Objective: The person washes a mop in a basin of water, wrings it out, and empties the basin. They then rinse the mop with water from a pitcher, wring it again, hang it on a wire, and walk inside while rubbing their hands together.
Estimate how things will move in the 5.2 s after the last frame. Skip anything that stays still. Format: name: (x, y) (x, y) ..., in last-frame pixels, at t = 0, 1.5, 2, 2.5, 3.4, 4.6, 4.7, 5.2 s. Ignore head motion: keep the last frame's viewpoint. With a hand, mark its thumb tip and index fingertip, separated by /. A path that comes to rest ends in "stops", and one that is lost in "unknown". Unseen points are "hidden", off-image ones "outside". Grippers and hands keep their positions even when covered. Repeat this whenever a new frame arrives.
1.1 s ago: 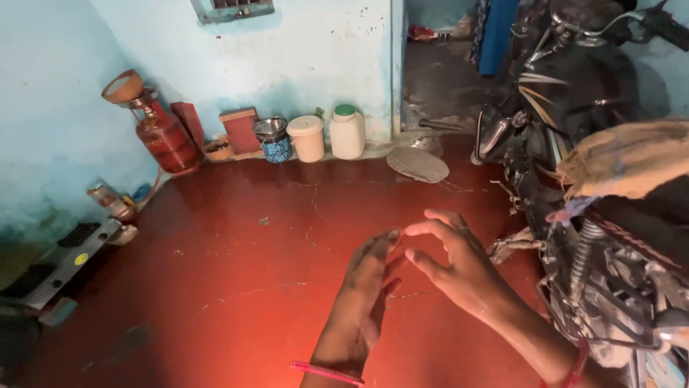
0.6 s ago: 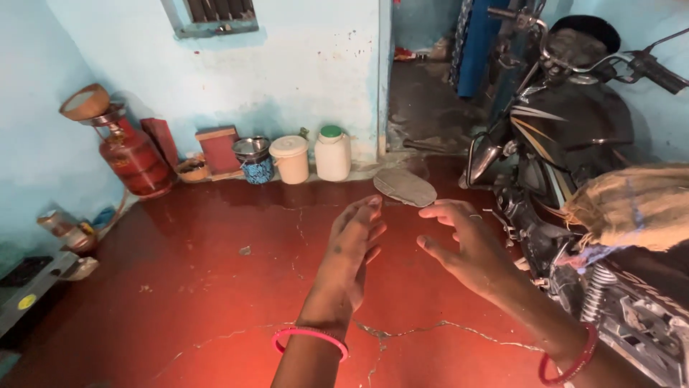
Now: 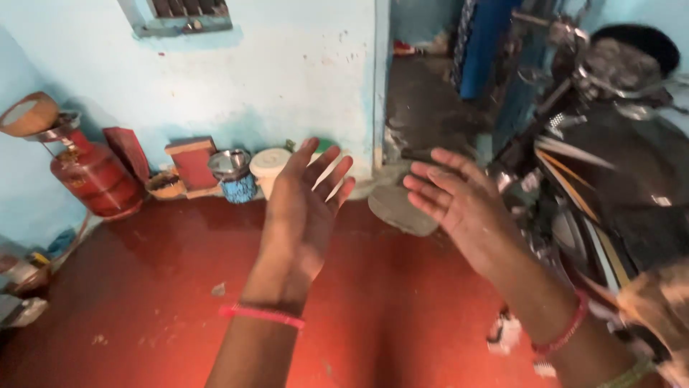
left hand: (307, 146)/(320, 141) (387, 4)/(390, 6) (430, 5)/(433, 8) (445, 0)/(449, 3) outside (462, 22)/(462, 24) (463, 19)/(461, 23) (461, 10)/(460, 14)
right hand: (437, 173)/(435, 157) (417, 5)/(415, 7) (443, 1)/(440, 3) outside/(453, 1) outside (469, 19)/(465, 20) (468, 16)/(463, 17) (466, 5)/(461, 7)

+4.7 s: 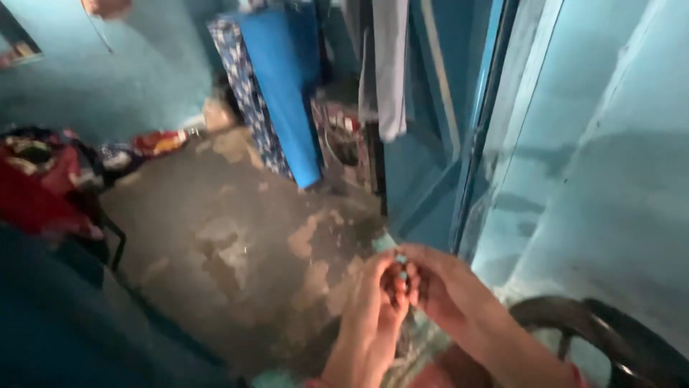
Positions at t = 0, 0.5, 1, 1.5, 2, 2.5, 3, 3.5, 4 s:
left hand: (387, 250)/(393, 265) (381, 244)/(389, 263) (381, 241)/(390, 257) (359, 235)/(376, 249) (443, 226)/(444, 223) (422, 203)/(419, 197) (424, 223)/(440, 219) (376, 211)/(391, 201) (335, 276)/(304, 236)
right hand: (412, 248)/(396, 255) (408, 241)/(393, 251) (409, 235)/(398, 244) (390, 230)/(379, 238) (396, 243)/(371, 226) (401, 225)/(381, 209) (427, 284)/(409, 263) (447, 204)/(426, 213) (358, 260)/(349, 210)

